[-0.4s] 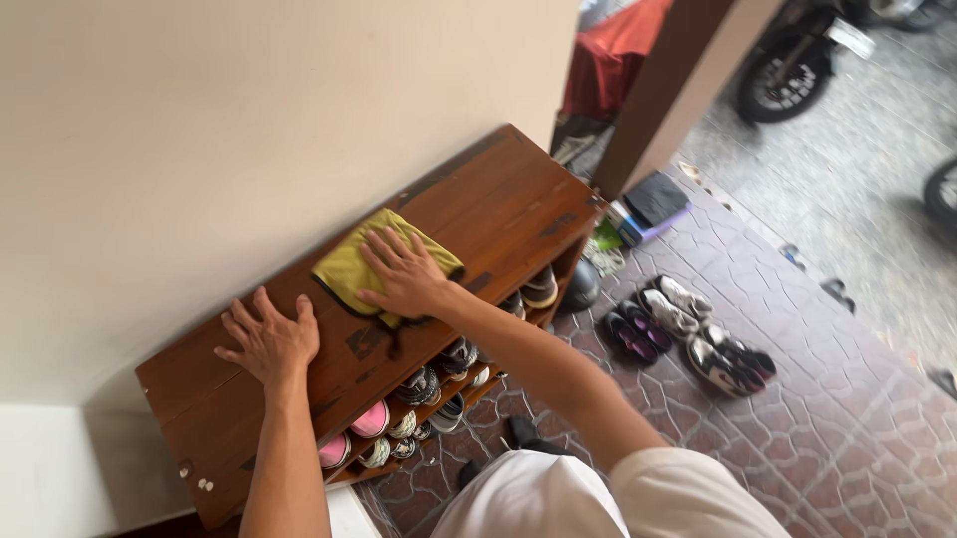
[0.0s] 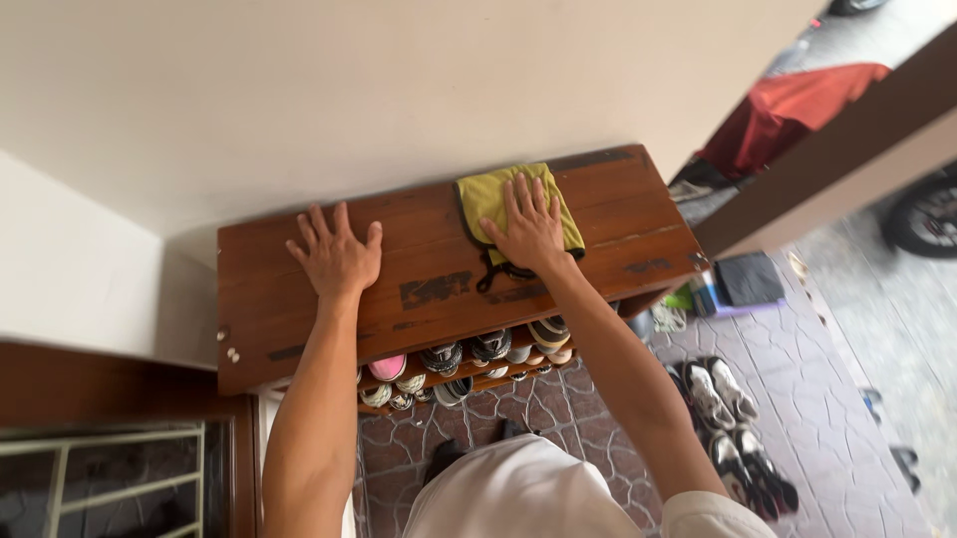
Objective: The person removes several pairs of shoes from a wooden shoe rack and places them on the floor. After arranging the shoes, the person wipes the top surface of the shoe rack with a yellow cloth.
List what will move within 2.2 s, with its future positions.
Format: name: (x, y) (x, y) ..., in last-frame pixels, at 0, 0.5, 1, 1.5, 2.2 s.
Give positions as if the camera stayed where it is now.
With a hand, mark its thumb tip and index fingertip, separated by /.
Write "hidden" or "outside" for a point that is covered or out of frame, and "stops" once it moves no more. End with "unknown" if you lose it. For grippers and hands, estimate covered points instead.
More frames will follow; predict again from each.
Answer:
yellow cloth: (519, 218) (482, 250) (441, 232) (507, 227) (519, 246)
right hand: (480, 220)/(505, 179) (450, 268)/(467, 217) (409, 245)/(426, 196) (469, 233)/(489, 188) (482, 260)/(501, 213)

